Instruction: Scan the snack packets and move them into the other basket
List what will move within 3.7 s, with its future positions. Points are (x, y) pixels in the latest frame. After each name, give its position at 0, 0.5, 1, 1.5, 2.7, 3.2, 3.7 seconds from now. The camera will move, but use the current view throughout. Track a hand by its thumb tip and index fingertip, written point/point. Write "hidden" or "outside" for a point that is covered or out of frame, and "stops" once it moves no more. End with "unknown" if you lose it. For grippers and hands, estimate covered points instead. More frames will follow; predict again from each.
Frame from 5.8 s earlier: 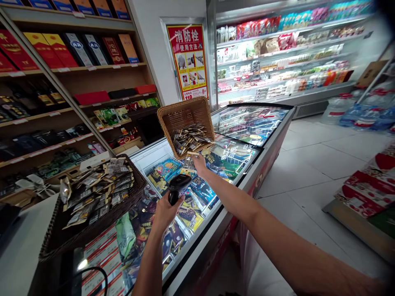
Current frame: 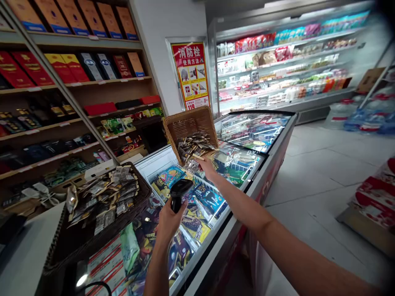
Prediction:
black handheld barcode scanner: hidden (182, 190) (184, 190) (182, 191) hidden (171, 194) (173, 189)
gold-edged snack packet: (193, 164) (193, 167) (209, 158) hidden hidden hidden hidden
gold-edged snack packet: hidden hidden hidden hidden (101, 207) (187, 164) (193, 166)
right hand: (193, 158)/(198, 162) (194, 159)/(198, 163) (213, 153)/(212, 155) (201, 160)/(203, 158) (98, 217)/(108, 199) (188, 165)/(192, 164) (192, 162)/(195, 160)

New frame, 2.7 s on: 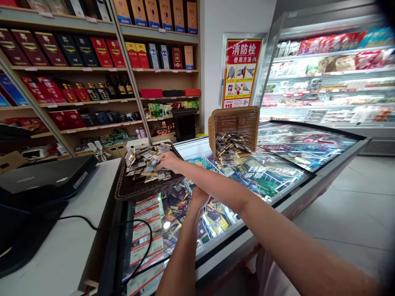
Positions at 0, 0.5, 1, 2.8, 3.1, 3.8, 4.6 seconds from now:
black handheld barcode scanner: hidden (207, 175) (211, 171) (209, 182) (209, 181) (209, 179) (216, 174)
gold-edged snack packet: (152, 165) (224, 154) (229, 158) hidden hidden hidden hidden
gold-edged snack packet: hidden hidden hidden hidden (153, 177) (209, 142) (230, 158)
left hand: (215, 187)/(211, 190) (217, 183)/(208, 187) (219, 181)/(210, 185) (217, 192)/(212, 192) (212, 188)/(207, 182) (215, 187)/(209, 189) (222, 185)/(213, 188)
right hand: (150, 172)/(156, 162) (225, 155)/(228, 156) (230, 153)/(231, 153) (175, 157)/(177, 157) (155, 178)/(160, 173) (211, 142)/(215, 137) (229, 151)/(231, 151)

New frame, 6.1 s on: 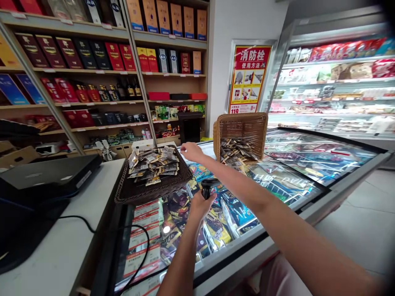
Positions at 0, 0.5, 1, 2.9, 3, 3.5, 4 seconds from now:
black handheld barcode scanner: (207, 187) (206, 191) (209, 182) (223, 185) (222, 184) (208, 187) (205, 195)
gold-edged snack packet: hidden (167, 162) (215, 153) hidden hidden hidden hidden
left hand: (217, 194)/(211, 195) (215, 197)/(211, 197) (219, 190)/(211, 194) (230, 197)/(217, 199) (230, 197)/(217, 198) (220, 194)/(213, 195) (217, 196)/(212, 196)
right hand: (183, 153)/(182, 153) (172, 169)/(169, 160) (217, 152)/(220, 148) unknown

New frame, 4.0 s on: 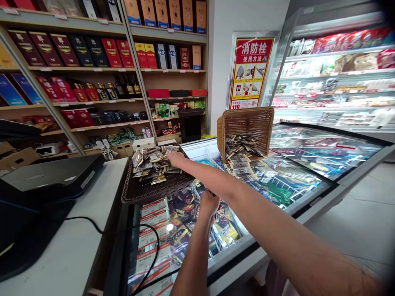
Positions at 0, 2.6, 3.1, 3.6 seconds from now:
black handheld barcode scanner: (212, 192) (222, 182) hidden hidden
gold-edged snack packet: hidden hidden (138, 158) (160, 154)
left hand: (224, 193)/(220, 193) (234, 189)/(223, 193) unknown
right hand: (172, 164)/(167, 160) (251, 152)/(255, 146) (143, 155)/(148, 155) (162, 147)/(164, 147)

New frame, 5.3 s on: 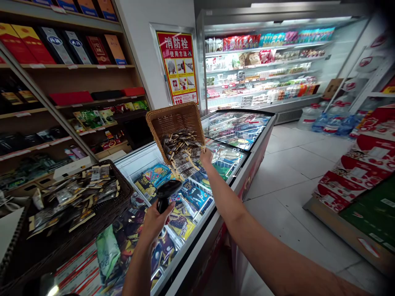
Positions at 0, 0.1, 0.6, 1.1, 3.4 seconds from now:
black handheld barcode scanner: (167, 192) (166, 193) (153, 203) (153, 211) (155, 202)
left hand: (177, 203)/(168, 208) (176, 203)/(168, 207) (168, 201)/(164, 207) stops
right hand: (200, 148)/(201, 150) (201, 151)/(202, 150) (97, 181)/(102, 181) (71, 189)/(86, 186) (123, 166)/(123, 163)

